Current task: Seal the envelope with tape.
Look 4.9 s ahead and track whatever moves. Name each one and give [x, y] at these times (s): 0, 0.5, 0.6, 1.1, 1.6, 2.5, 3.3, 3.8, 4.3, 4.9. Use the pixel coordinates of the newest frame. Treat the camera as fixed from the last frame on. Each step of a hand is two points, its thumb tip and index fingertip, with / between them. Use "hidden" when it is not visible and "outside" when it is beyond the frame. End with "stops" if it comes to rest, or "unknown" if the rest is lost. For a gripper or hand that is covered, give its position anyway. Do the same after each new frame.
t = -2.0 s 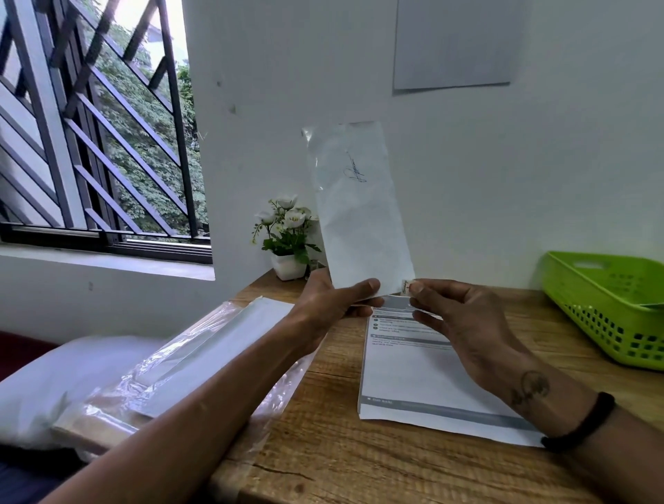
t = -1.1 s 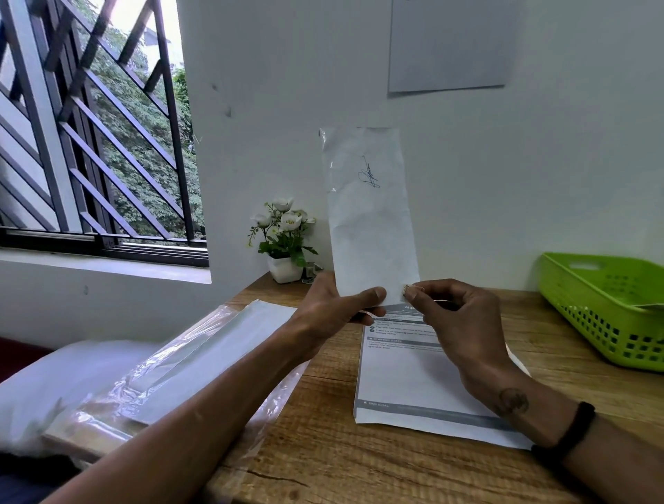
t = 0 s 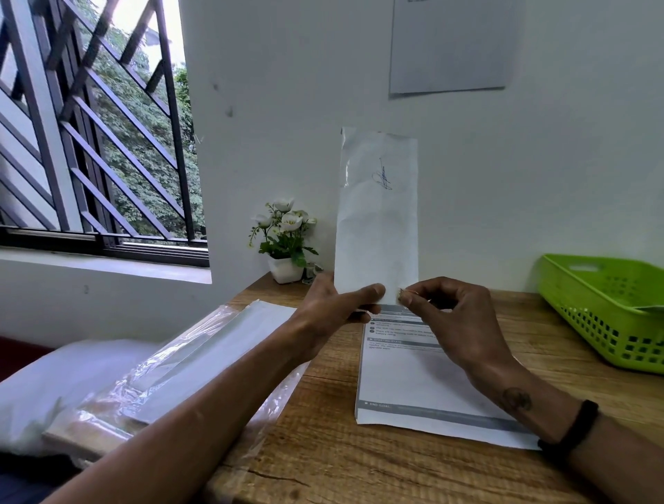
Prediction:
small piece of patterned tape: [402, 296] [403, 293] [404, 292] [409, 290] [408, 291] [405, 287] [405, 289] [408, 291] [402, 291] [410, 280]
left hand: [380, 288]/[373, 284] [385, 295]/[383, 281] [385, 294]/[383, 281] [385, 293]/[380, 277] [385, 292]/[381, 279] [382, 291]/[381, 279] [385, 290]/[383, 276] [397, 294]/[375, 275] [390, 292]/[376, 279] [388, 272]/[383, 269]
right hand: [403, 293]/[406, 292] [405, 291]/[408, 289] [404, 290]/[410, 288] [402, 291]/[411, 286] [400, 297]/[429, 261] [411, 285]/[415, 288] [406, 285]/[414, 289] [398, 292]/[424, 269] [410, 289]/[416, 280] [417, 290]/[424, 272]

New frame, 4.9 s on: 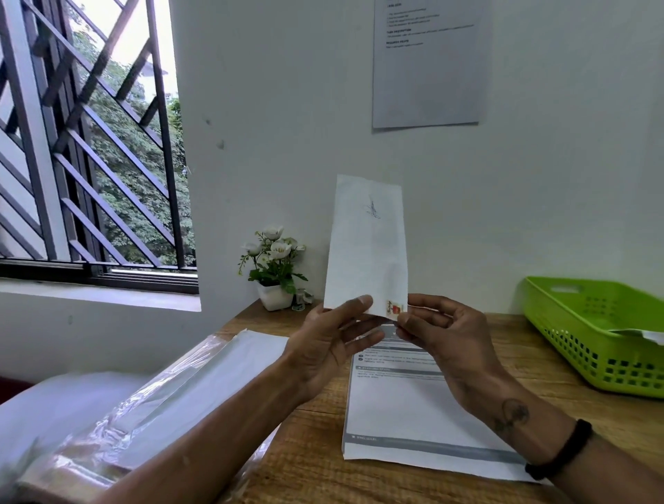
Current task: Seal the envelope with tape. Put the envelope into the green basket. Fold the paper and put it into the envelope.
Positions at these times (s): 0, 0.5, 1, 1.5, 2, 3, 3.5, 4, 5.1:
white envelope with pen scribble: [367, 245] [362, 240] [385, 247] [413, 279] [392, 315] outside outside outside [654, 333]
printed paper sheet: [417, 397] [417, 397] [417, 397] [417, 397] [417, 397] [417, 397] [417, 397] [417, 397] [428, 438]
small piece of patterned tape: [394, 309] [382, 324] [361, 328] hidden hidden hidden hidden hidden hidden
left hand: [373, 302]/[368, 297] [375, 319]/[358, 299] [364, 321]/[351, 305] [342, 320]/[343, 312] [313, 298]/[312, 298] [425, 392]/[415, 381] [422, 388]/[421, 382] [422, 389]/[427, 386] [369, 332]/[357, 320]
right hand: [402, 318]/[408, 300] [388, 330]/[396, 309] [436, 275]/[452, 267] [515, 275]/[497, 282] [458, 312]/[461, 319] outside outside outside [470, 352]/[487, 325]

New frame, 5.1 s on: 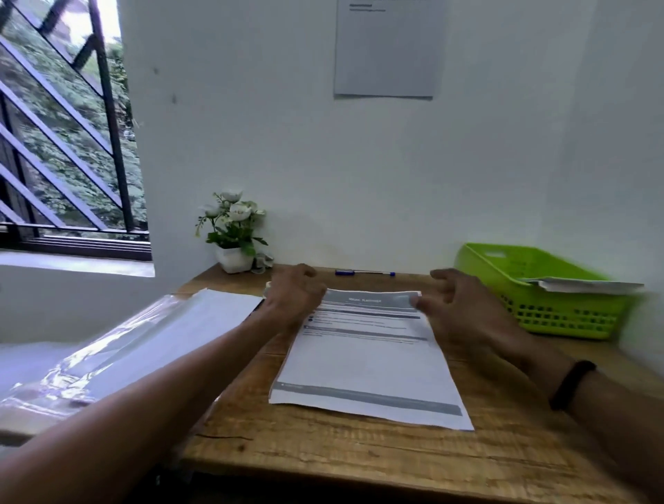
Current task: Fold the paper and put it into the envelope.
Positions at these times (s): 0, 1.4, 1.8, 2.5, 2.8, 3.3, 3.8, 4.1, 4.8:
printed paper sheet: [368, 351] [360, 328] [350, 333] [368, 305] [364, 300] [359, 304] [366, 272] [365, 281] [381, 326]
left hand: [326, 286]/[315, 277] [293, 278]/[315, 272] [314, 271]/[310, 270] [314, 292]/[320, 280] [296, 261]/[312, 271] [317, 282]/[309, 255] [295, 250]/[318, 275] [309, 262]/[315, 268] [342, 285]/[338, 285]
right hand: [411, 300]/[427, 279] [430, 277]/[415, 272] [410, 261]/[392, 277] [405, 284]/[405, 271] [408, 289]/[402, 275] [409, 269]/[401, 271] [415, 269]/[416, 261] [422, 286]/[413, 274] [378, 304]/[380, 305]

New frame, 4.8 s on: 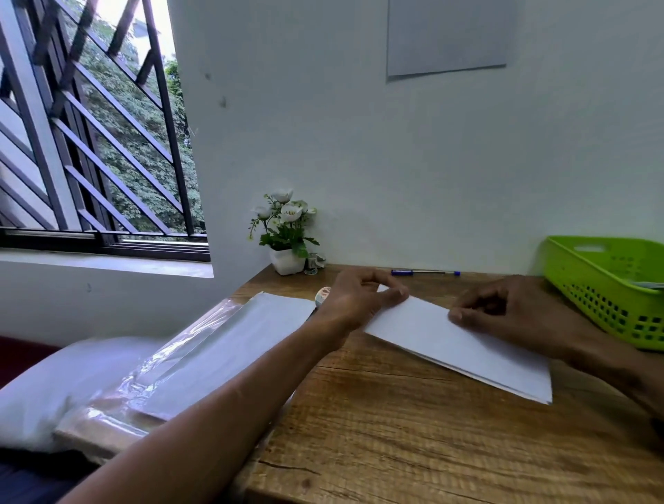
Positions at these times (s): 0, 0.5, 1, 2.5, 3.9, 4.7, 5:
printed paper sheet: [456, 341] [452, 345] [473, 350] stops
plain white envelope: [228, 350] [228, 350] [247, 364] [426, 239] [293, 229] [326, 254] [310, 251]
left hand: [407, 292]/[402, 292] [424, 292]/[402, 311] [309, 262]/[285, 280] [346, 240]/[330, 228] [268, 199]/[347, 226] [346, 237]/[374, 252] [297, 210]/[357, 239]
right hand: [451, 314]/[453, 316] [441, 309]/[451, 325] [455, 328]/[468, 325] [471, 277]/[471, 271] [382, 259]/[378, 253] [379, 287]/[368, 248] [371, 293]/[357, 271]

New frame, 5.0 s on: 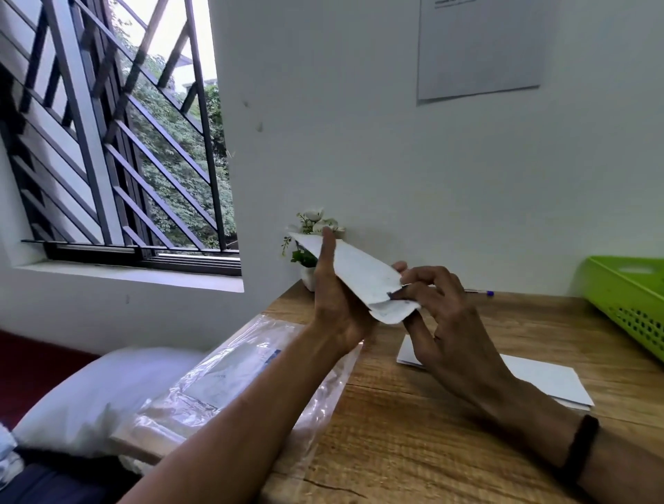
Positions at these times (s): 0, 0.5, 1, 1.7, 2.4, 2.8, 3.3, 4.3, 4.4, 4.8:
printed paper sheet: [516, 374] [516, 374] [516, 374] [491, 369] [467, 326] [468, 293] [420, 330] [458, 328] [452, 325] [449, 337]
plain white envelope: [358, 273] [370, 269] [379, 274] [346, 275] [348, 247] [332, 251] [360, 276] [327, 263] [326, 260] [358, 262]
left hand: [335, 231]/[390, 259] [368, 242]/[403, 268] [373, 241]/[411, 270] [308, 231]/[368, 253] [295, 213]/[359, 227] [285, 215]/[346, 229] [339, 229]/[390, 251] [309, 227]/[343, 241] [327, 228]/[343, 240] [368, 260]/[376, 254]
right hand: [407, 313]/[393, 291] [409, 345]/[399, 302] [393, 342]/[387, 301] [477, 388]/[472, 351] [476, 274]/[458, 269] [471, 283]/[465, 277] [424, 294]/[413, 291] [429, 318]/[407, 312] [428, 317]/[409, 313] [419, 306]/[411, 306]

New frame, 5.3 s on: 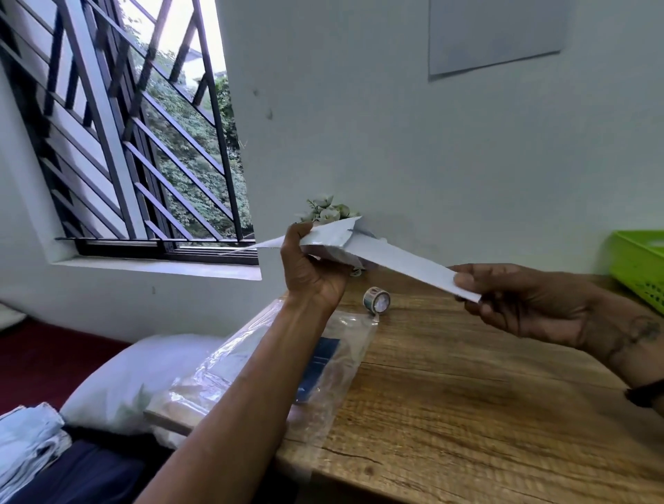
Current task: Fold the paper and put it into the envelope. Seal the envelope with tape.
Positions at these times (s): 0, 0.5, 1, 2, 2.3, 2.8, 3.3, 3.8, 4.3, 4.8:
printed paper sheet: [410, 265] [428, 263] [437, 269] hidden hidden hidden hidden hidden hidden hidden
plain white envelope: [320, 238] [339, 241] [367, 244] [364, 242] [395, 253] [519, 409] [505, 410] [499, 386] [456, 364] [465, 396]
left hand: [319, 225]/[329, 221] [360, 230]/[365, 231] [394, 237]/[389, 235] [426, 237]/[377, 228] [424, 301]/[410, 285] [441, 289]/[442, 284] [443, 289]/[436, 293] [421, 289]/[429, 272] [431, 241]/[453, 277] [421, 283]/[410, 307]
right hand: [469, 292]/[438, 285] [464, 273]/[450, 270] [448, 273]/[450, 270] [442, 269]/[442, 279] [478, 270]/[484, 270] [463, 296]/[466, 284] [449, 295]/[455, 292] [466, 280]/[476, 272] [476, 231]/[451, 256] [421, 318]/[413, 311]

